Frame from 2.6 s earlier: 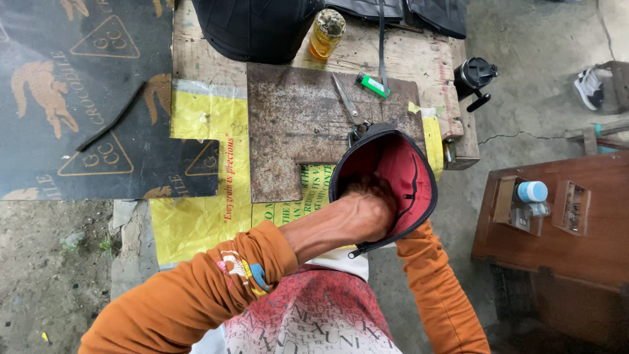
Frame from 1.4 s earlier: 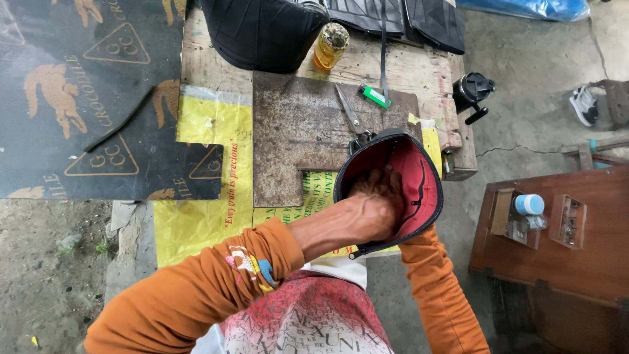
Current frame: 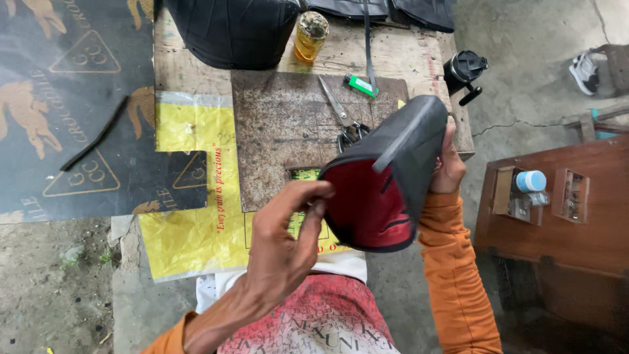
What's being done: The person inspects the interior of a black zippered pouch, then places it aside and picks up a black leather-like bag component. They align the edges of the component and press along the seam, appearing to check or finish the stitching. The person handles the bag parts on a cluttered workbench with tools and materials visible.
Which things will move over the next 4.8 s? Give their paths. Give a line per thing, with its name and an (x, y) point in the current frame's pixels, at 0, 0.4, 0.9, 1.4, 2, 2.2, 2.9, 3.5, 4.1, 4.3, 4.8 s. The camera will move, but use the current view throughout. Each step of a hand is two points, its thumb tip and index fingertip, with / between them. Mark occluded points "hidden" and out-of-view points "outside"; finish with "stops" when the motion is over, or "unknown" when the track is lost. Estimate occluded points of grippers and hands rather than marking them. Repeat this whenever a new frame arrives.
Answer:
black zippered pouch with red lining: (387, 175) (389, 168) (397, 130) (410, 141) (399, 141) (397, 143) (395, 136) (381, 150) (376, 152) stops
left hand: (310, 211)/(310, 188) (371, 167)/(357, 147) (381, 103)/(381, 104) (356, 203)/(358, 202) (358, 233)/(358, 228) (355, 234)/(355, 230) (355, 223)/(357, 218) (390, 135)/(389, 139) (390, 140)/(384, 140) (387, 136)/(383, 139) (385, 140)/(384, 143)
right hand: (452, 134)/(420, 110) (428, 115)/(400, 114) (450, 136)/(410, 111) (442, 118)/(411, 105) (432, 107)/(406, 100) (428, 110)/(402, 103) (419, 111)/(393, 105) (409, 119)/(382, 114) (408, 120)/(382, 116) (408, 115)/(386, 112) (407, 111)/(395, 105)

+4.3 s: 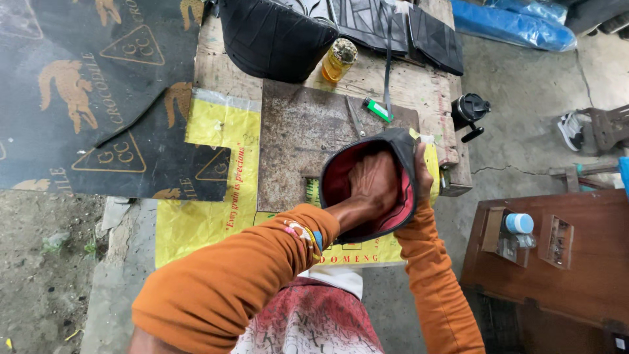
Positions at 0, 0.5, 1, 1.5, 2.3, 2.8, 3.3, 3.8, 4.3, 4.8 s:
black zippered pouch with red lining: (371, 185) (375, 186) (376, 190) (376, 192) (371, 190) (377, 190) (387, 192) (381, 193) (375, 189) (374, 188)
left hand: (394, 169)/(388, 172) (390, 173)/(387, 177) (391, 187)/(386, 189) (390, 177)/(384, 183) (385, 176)/(382, 181) (393, 189)/(388, 193) (393, 204)/(392, 192) (384, 206)/(388, 185) (385, 193)/(386, 179) (393, 191)/(389, 192)
right hand: (422, 147)/(395, 140) (417, 143)/(404, 134) (417, 145)/(402, 141) (410, 162)/(406, 146) (414, 151)/(400, 146) (419, 151)/(403, 147) (418, 162)/(404, 152) (419, 146)/(402, 140) (415, 140)/(393, 139) (422, 145)/(401, 140)

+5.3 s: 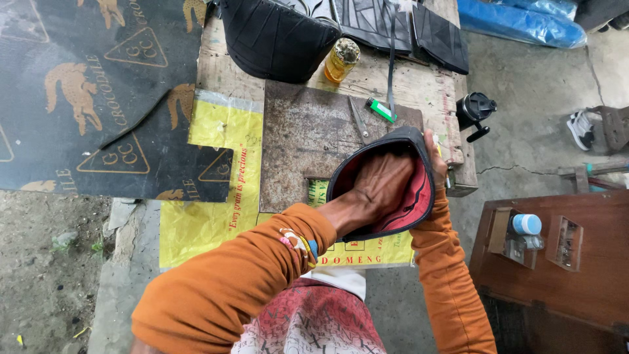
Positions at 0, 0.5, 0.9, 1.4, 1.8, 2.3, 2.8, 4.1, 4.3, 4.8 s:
black zippered pouch with red lining: (382, 183) (383, 185) (378, 185) (378, 183) (372, 190) (385, 198) (376, 195) (332, 190) (334, 191) (340, 188)
left hand: (406, 180)/(402, 173) (401, 177)/(397, 178) (396, 180)/(391, 184) (397, 185)/(393, 188) (394, 186)/(391, 188) (398, 205)/(395, 205) (395, 193)/(393, 192) (361, 181)/(360, 174) (362, 181)/(360, 174) (352, 182)/(348, 172)
right hand: (433, 139)/(414, 132) (431, 137)/(408, 133) (426, 138)/(404, 135) (417, 147)/(401, 137) (414, 151)/(397, 147) (413, 157)/(391, 152) (415, 155)/(392, 151) (388, 179)/(366, 134) (367, 178)/(359, 137) (384, 173)/(356, 137)

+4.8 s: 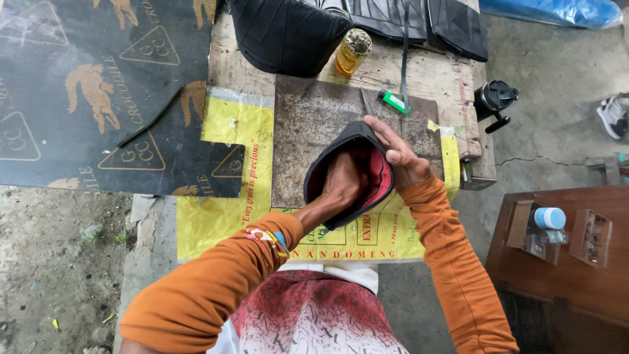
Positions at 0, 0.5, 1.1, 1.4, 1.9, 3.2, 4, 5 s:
left hand: (363, 169)/(359, 159) (360, 172)/(353, 170) (361, 175)/(355, 175) (362, 174)/(357, 174) (360, 171)/(356, 172) stops

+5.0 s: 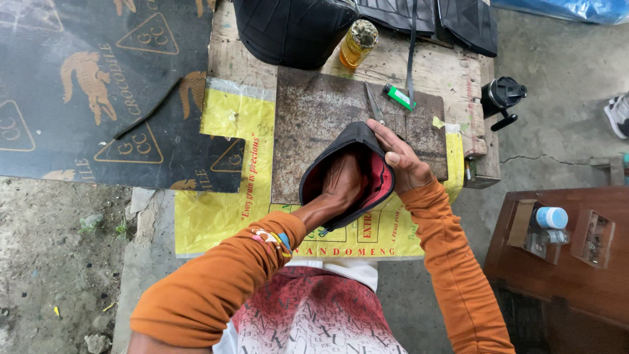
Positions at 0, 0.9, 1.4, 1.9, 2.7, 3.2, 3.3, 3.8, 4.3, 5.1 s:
left hand: (364, 175)/(359, 164) (364, 173)/(358, 164) (362, 174)/(358, 166) (362, 173)/(357, 175) (365, 179)/(366, 163) (370, 179)/(369, 167) (369, 182)/(369, 173) (365, 190)/(363, 170) (364, 181)/(367, 171) (359, 207)/(355, 201)
right hand: (398, 160)/(368, 123) (399, 156)/(367, 123) (396, 154)/(368, 124) (395, 151)/(367, 124) (397, 143)/(373, 119) (394, 131)/(374, 114) (394, 131)/(376, 115) (394, 136)/(378, 116) (395, 135)/(379, 117) (396, 142)/(380, 121)

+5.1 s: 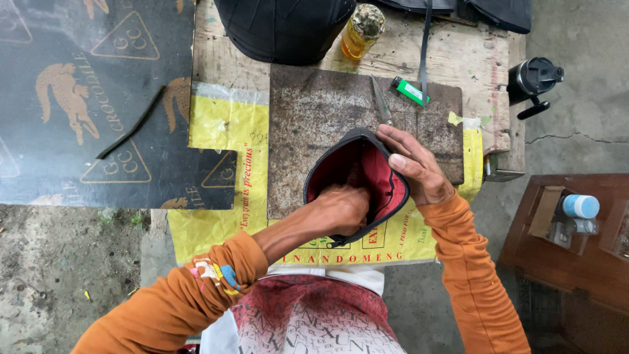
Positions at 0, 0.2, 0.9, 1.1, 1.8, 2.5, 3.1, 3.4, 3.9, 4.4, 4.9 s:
left hand: (360, 222)/(356, 214) (362, 221)/(360, 214) (357, 213)/(362, 205) (357, 212)/(362, 201) (357, 206)/(363, 183) (358, 196)/(363, 170) (357, 192)/(361, 162) (356, 205)/(362, 183) (356, 195)/(358, 186) (348, 212)/(359, 199) (350, 208)/(361, 190)
right hand: (397, 161)/(382, 130) (397, 166)/(381, 133) (386, 158)/(375, 130) (384, 159)/(375, 128) (388, 158)/(378, 130) (388, 157)/(378, 129) (385, 159)/(377, 129) (386, 157)/(377, 129) (388, 160)/(378, 131) (378, 169)/(377, 129) (379, 166)/(377, 129)

